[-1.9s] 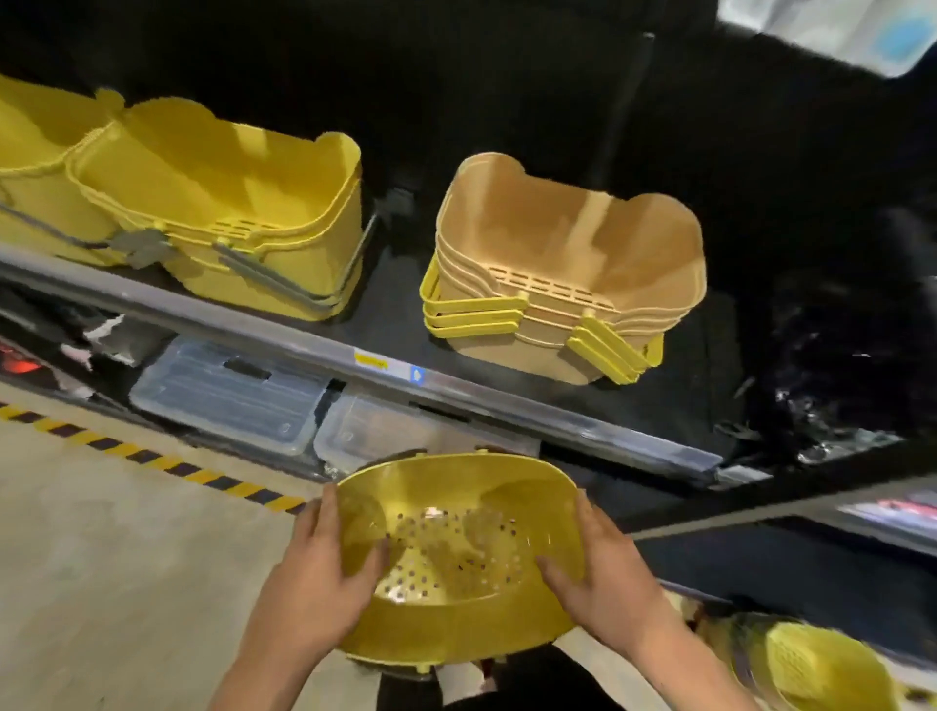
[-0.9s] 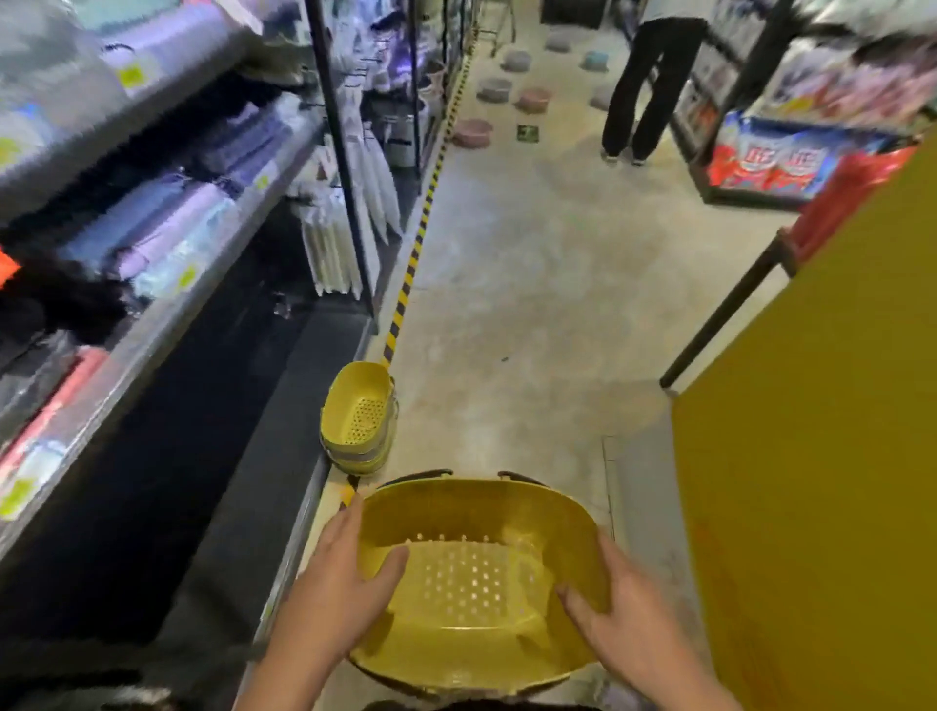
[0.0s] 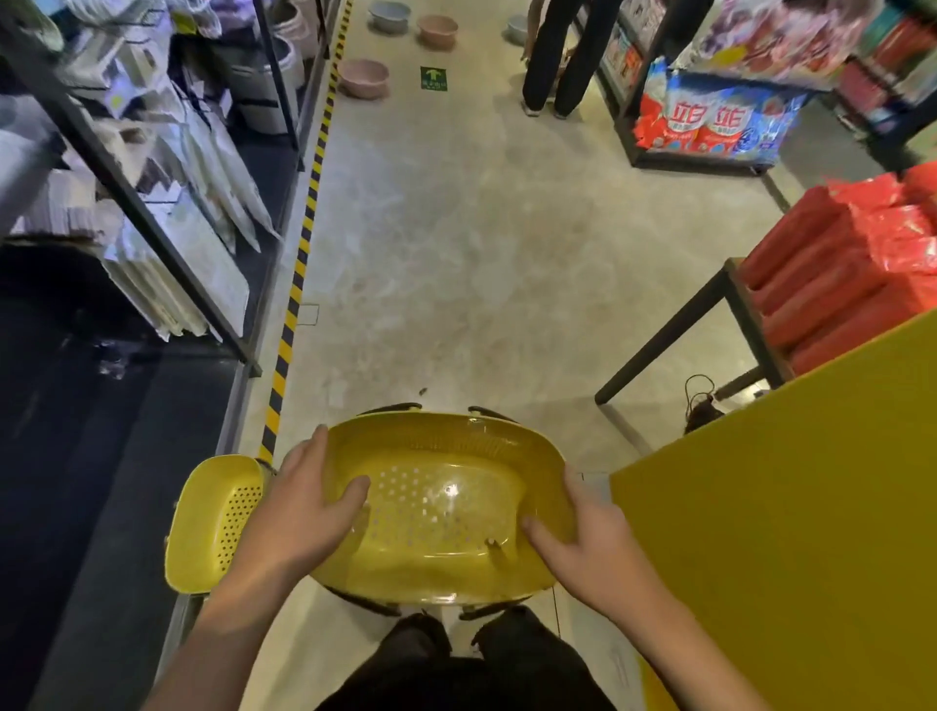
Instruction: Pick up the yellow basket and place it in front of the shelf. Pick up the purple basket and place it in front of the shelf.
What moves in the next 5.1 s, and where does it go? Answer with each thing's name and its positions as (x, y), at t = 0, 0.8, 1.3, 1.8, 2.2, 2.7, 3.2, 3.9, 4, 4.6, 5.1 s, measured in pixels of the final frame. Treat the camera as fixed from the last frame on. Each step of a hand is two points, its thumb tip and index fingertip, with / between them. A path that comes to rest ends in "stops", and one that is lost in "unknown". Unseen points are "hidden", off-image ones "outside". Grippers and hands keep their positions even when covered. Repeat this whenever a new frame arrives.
yellow perforated basket with gray handles: (442, 509) (340, 418) (229, 471) (208, 517) (218, 520) (225, 539) (225, 539) (225, 539) (225, 539) (225, 539) hidden
left hand: (364, 469)/(316, 415) (266, 418)/(200, 429) (124, 526)/(39, 566) (163, 572)/(107, 606) (203, 563)/(144, 593) (159, 559)/(115, 594) (66, 597)/(22, 674) (300, 588)/(326, 678) (350, 589)/(388, 670) outside outside
right hand: (521, 513)/(533, 459) (353, 325)/(351, 295) (188, 387)/(177, 359) (181, 465)/(171, 449) (210, 472)/(193, 461) (170, 430)/(149, 426) (132, 366)/(94, 355) (145, 473)/(81, 512) (157, 514)/(99, 565) outside outside

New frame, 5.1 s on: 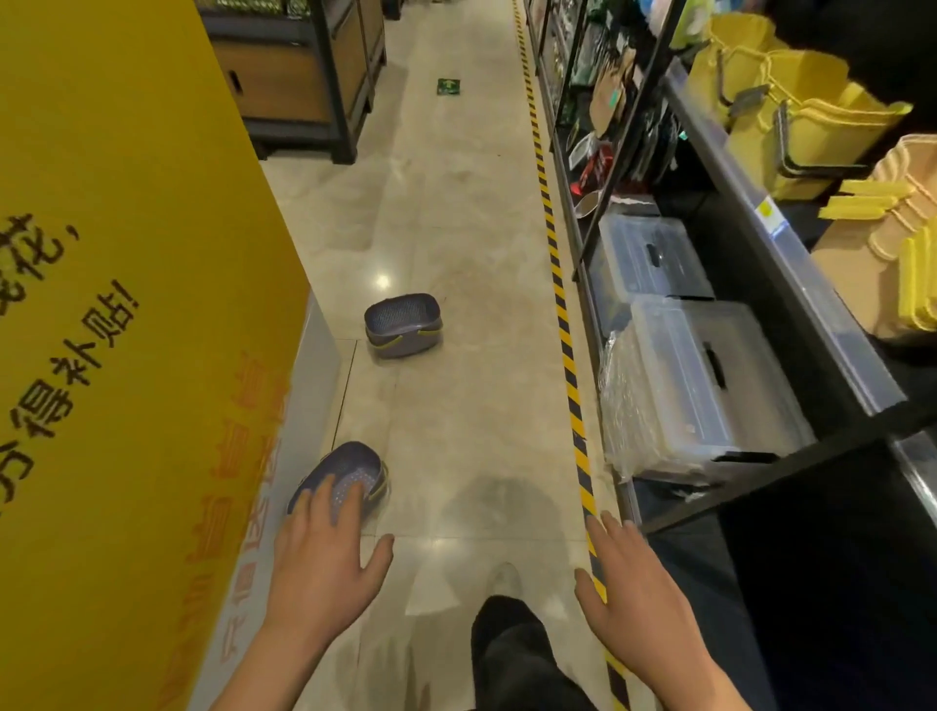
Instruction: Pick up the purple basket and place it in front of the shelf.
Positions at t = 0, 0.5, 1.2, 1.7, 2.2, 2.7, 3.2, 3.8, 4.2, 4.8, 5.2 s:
purple perforated basket with yellow handles: (403, 324) (403, 324) (403, 324) (403, 324) (403, 324) (405, 320) (405, 215) (428, 131) (467, 130) (499, 201) (460, 289)
left hand: (387, 531)/(355, 484) (420, 359)/(386, 333) (366, 227)/(341, 213) (368, 191)/(347, 184) (378, 291)/(365, 283) (382, 318)/(367, 306) (375, 188)/(355, 174) (394, 95)/(374, 77) (449, 84)/(447, 68) (523, 144)/(558, 133) (509, 247)/(558, 253)
right hand: (573, 551)/(587, 495) (550, 355)/(553, 323) (468, 217)/(472, 203) (440, 182)/(442, 173) (419, 278)/(421, 269) (425, 301)/(428, 290) (432, 185)/(443, 175) (463, 97)/(479, 86) (500, 111)/(531, 105) (489, 192)/(521, 212) (415, 279)/(409, 315)

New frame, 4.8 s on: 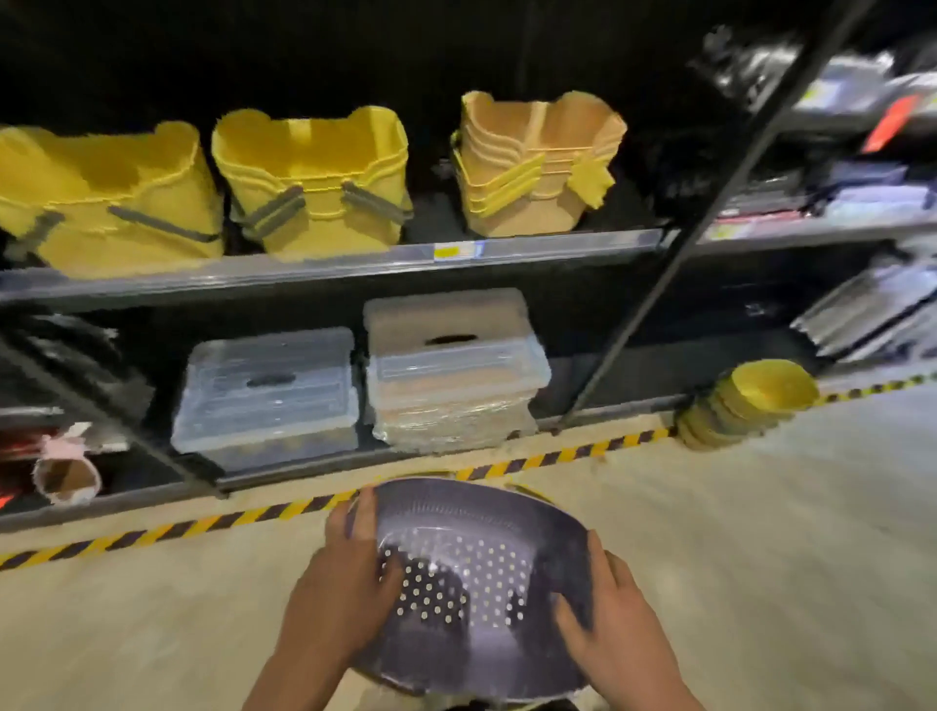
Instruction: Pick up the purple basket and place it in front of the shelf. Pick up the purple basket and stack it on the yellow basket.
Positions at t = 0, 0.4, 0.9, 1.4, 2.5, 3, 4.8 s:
purple perforated basket with yellow handles: (471, 586) (714, 610) (896, 617) outside outside (922, 359) (812, 368)
left hand: (414, 546)/(377, 475) (691, 530)/(683, 459) (883, 533)/(888, 485) outside outside (897, 349)/(856, 328) unknown
right hand: (561, 595)/(605, 523) (829, 677)/(902, 657) outside outside outside outside unknown

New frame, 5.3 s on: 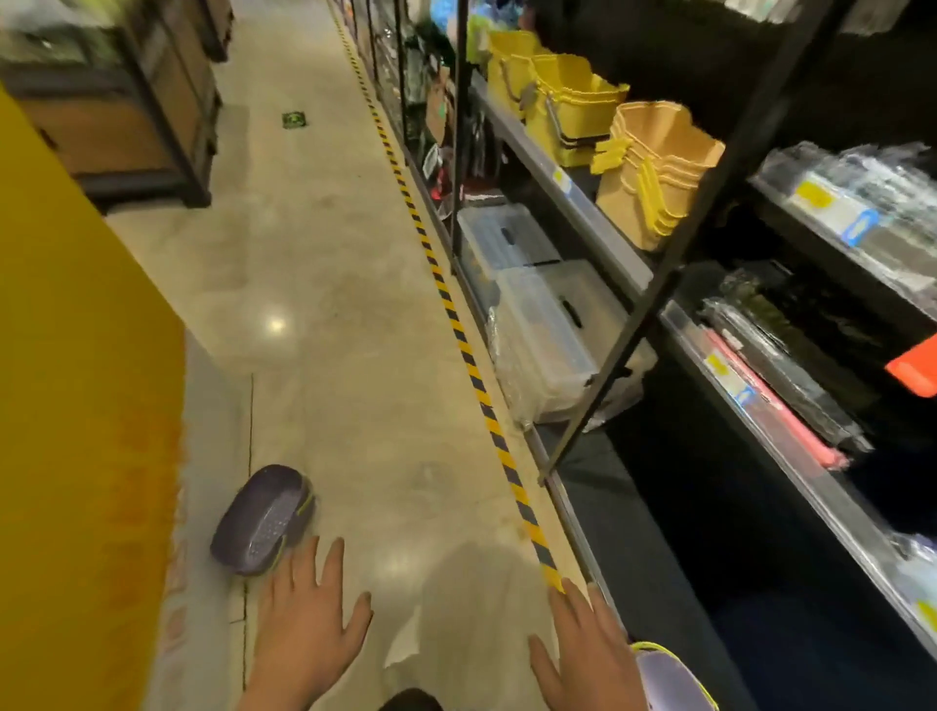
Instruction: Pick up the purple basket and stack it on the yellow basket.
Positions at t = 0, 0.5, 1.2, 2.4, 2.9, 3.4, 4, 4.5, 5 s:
purple perforated basket with yellow handles: (263, 519) (263, 519) (263, 519) (253, 514) (236, 435) (252, 353) (359, 391) (398, 606) outside
left hand: (362, 584)/(331, 557) (229, 534)/(188, 509) (143, 476)/(101, 469) (241, 537)/(202, 545) (194, 446)/(154, 440) (188, 335)/(157, 319) (325, 334)/(339, 301) (395, 522)/(447, 472) outside
right hand: (530, 685)/(551, 631) (365, 484)/(375, 445) (259, 417)/(264, 391) (273, 488)/(270, 466) (263, 403)/(271, 377) (291, 322)/(302, 288) (370, 392)/(425, 384) (363, 709)/outside outside

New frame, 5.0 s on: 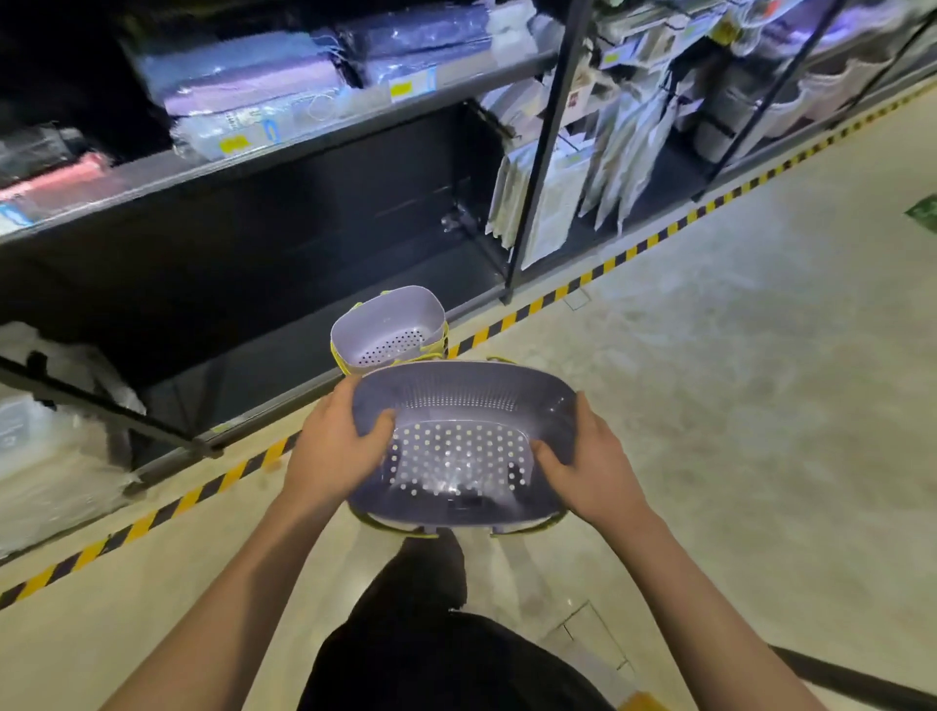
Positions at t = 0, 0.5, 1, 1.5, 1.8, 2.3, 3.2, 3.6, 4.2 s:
purple perforated basket with yellow handles: (461, 444) (463, 333) (400, 316) (388, 327) (386, 328) (387, 329) (387, 329) hidden hidden
left hand: (389, 407)/(364, 373) (400, 291)/(379, 274) (353, 300)/(317, 291) (358, 332)/(319, 318) (361, 339)/(319, 322) (379, 367)/(330, 363) (394, 412)/(356, 398) (399, 406)/(371, 388) (398, 404)/(376, 395)
right hand: (536, 443)/(565, 396) (518, 292)/(537, 259) (440, 272)/(444, 238) (425, 299)/(424, 276) (423, 300)/(417, 273) (444, 336)/(452, 302) (441, 382)/(443, 359) (434, 381)/(428, 358) (436, 379)/(433, 359)

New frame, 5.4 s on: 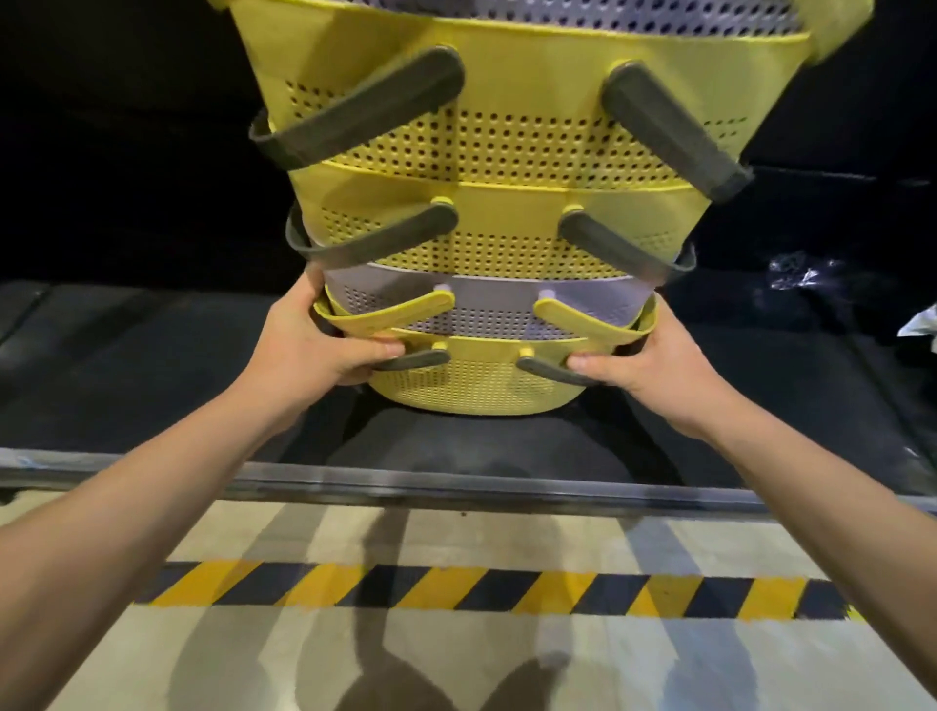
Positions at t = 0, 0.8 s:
left hand: (404, 350)/(369, 275) (387, 332)/(358, 256)

